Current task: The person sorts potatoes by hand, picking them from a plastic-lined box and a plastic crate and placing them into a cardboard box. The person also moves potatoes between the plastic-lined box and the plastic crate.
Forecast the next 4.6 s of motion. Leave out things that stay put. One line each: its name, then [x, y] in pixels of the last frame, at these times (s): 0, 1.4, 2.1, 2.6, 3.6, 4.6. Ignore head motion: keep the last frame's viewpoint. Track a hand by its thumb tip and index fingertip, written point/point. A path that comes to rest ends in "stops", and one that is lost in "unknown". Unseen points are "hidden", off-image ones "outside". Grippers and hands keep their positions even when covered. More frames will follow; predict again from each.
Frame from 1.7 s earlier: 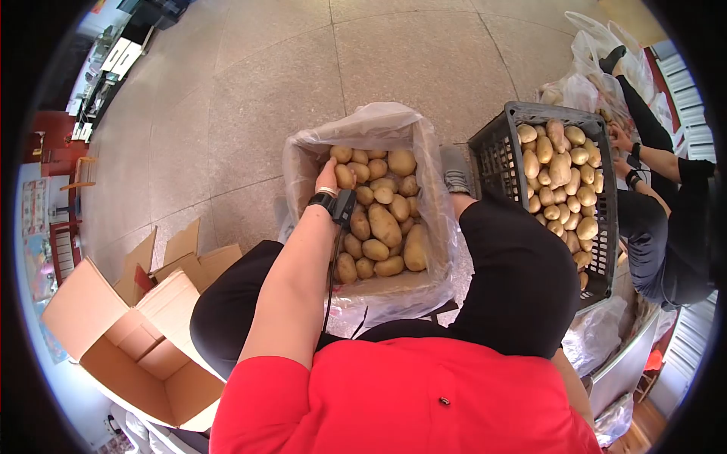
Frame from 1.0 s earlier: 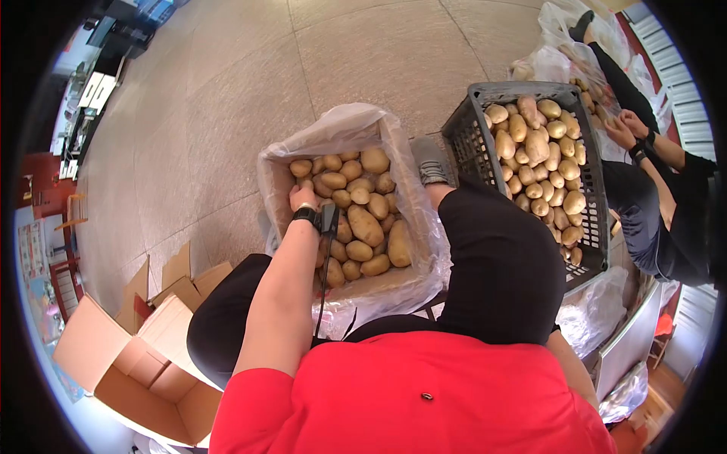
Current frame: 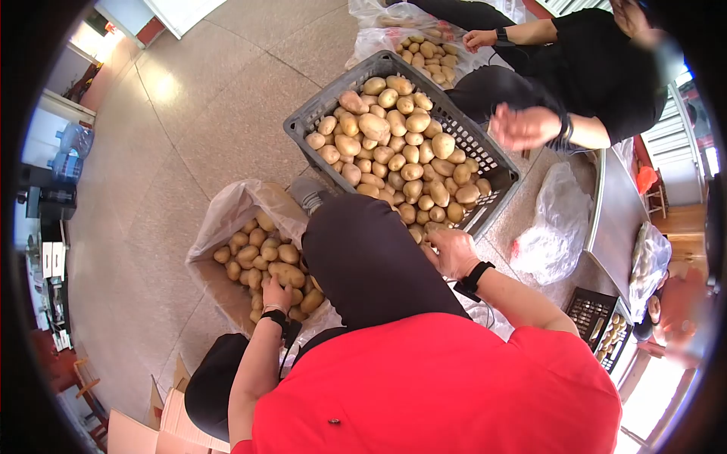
plump yellow-brown potato: [443, 145] [429, 151] [242, 238] [287, 277] [296, 251] [278, 265]
left hand: [289, 286]/[274, 273] [289, 283]/[281, 271] [217, 237]/[239, 217] [281, 267]/[283, 266] [298, 255]/[291, 244] [271, 252]/[274, 248]
right hand: [427, 249]/[435, 244] [427, 159]/[441, 141] [240, 215]/[245, 182] [405, 138]/[408, 116] [403, 147]/[399, 127] unknown

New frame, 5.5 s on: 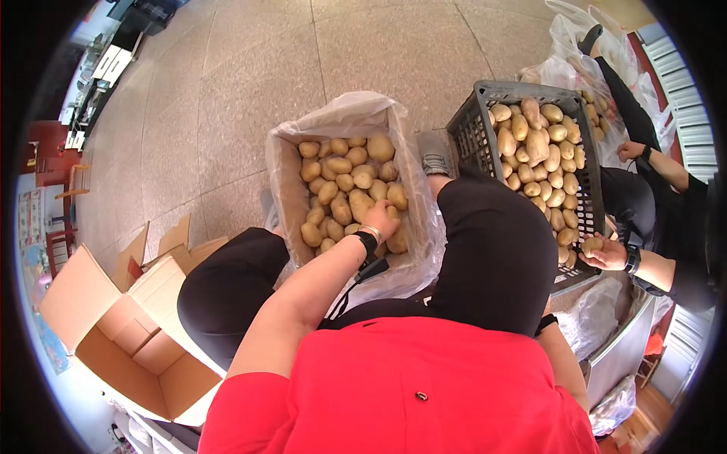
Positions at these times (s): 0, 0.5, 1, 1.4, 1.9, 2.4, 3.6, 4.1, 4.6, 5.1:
oblong yellow potato: hidden hidden hidden [575, 228] [558, 202] [516, 172] [397, 215] stops
left hand: [396, 221]/[388, 204] [389, 181]/[381, 166] [392, 188]/[389, 181] [362, 196]/[360, 197] [370, 205]/[369, 203] [462, 138]/[479, 149] [392, 223]/[386, 205] [385, 225]/[381, 207] [380, 239]/[379, 224] [380, 242]/[378, 230]
right hand: [517, 284]/[522, 273] [518, 282]/[523, 277] [523, 278]/[527, 264] [562, 232]/[572, 226] [551, 213]/[561, 206] [516, 188]/[514, 148] [638, 214]/[676, 194] [542, 238]/[567, 211] [526, 274]/[539, 261] [541, 246]/[554, 234]

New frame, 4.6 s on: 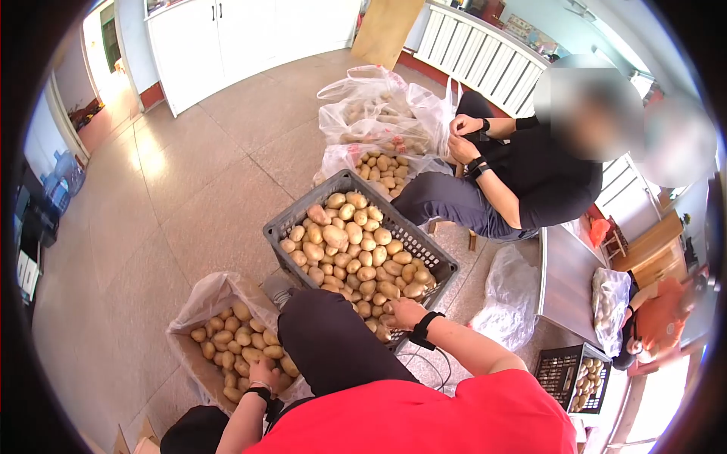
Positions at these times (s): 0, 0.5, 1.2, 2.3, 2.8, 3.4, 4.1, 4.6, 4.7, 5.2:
yellow-brown potato: hidden hidden [385, 279] [234, 329] [237, 373] [233, 366] [228, 372] stops
left hand: [276, 372]/[270, 362] [279, 374]/[273, 366] [278, 375]/[272, 366] [231, 323]/[234, 311] [246, 372]/[232, 367] [244, 368]/[226, 361] [244, 379]/[233, 367] [248, 381]/[240, 368] [249, 379]/[240, 368] [240, 381]/[242, 374]
right hand: [385, 324]/[391, 307] [381, 298]/[385, 282] [386, 289]/[387, 281] [240, 312]/[245, 296] [369, 302]/[370, 281] [341, 249]/[341, 211] [313, 246]/[299, 221] [354, 284]/[351, 273] [369, 308]/[367, 302] [387, 326]/[391, 319]

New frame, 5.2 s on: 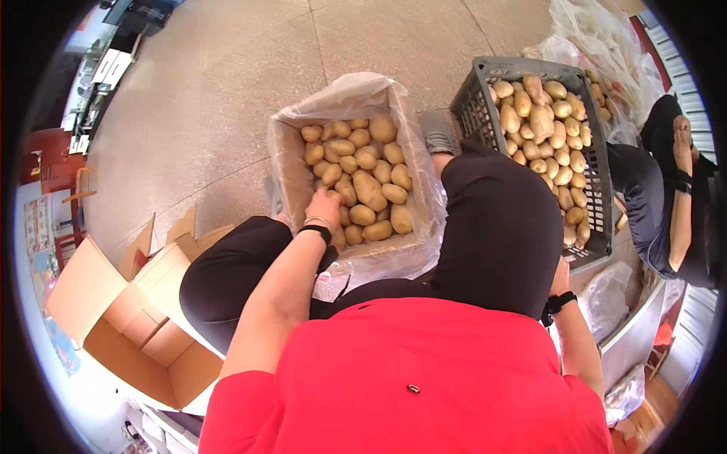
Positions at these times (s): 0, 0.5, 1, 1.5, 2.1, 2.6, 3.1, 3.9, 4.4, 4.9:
yellow-brown potato: [324, 195] [312, 182] [312, 178] hidden hidden hidden hidden hidden hidden hidden
small oval yellow potato: hidden hidden hidden hidden hidden [585, 222] [590, 188] [429, 116] [385, 206] [391, 215]
left hand: [334, 208]/[340, 201] [328, 189]/[320, 177] [319, 180]/[320, 176] [347, 208]/[343, 182] [363, 231]/[357, 202] [377, 232]/[373, 210] [392, 199]/[386, 185] [437, 130]/[436, 115] [395, 214]/[383, 199] [397, 224]/[391, 202]
right hand: [535, 257]/[540, 251] [537, 256]/[543, 255] [542, 255]/[546, 256] [535, 255]/[539, 249] [588, 226]/[594, 223] [584, 230]/[584, 228] [579, 199]/[582, 201] [509, 100]/[501, 87] [566, 218]/[568, 215] [561, 237]/[561, 233]

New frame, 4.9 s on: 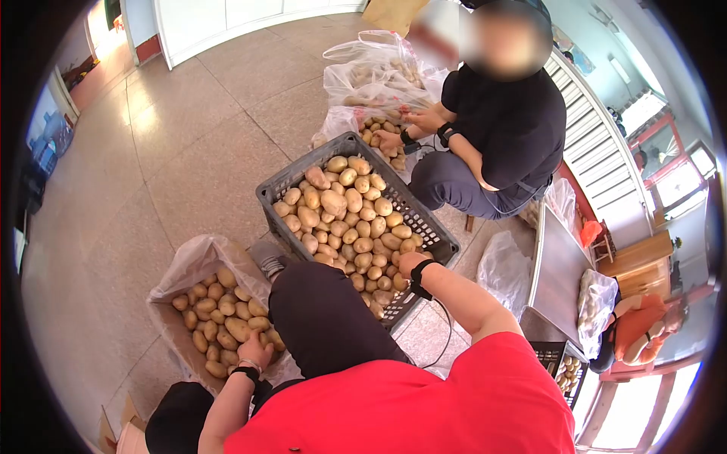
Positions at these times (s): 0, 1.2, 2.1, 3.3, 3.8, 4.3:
left hand: [271, 345]/[258, 331] [269, 330]/[263, 322] [259, 344]/[251, 333] outside unknown
right hand: [404, 272]/[404, 268] [394, 285]/[396, 280] [386, 291]/[389, 281] [381, 305]/[388, 295] unknown

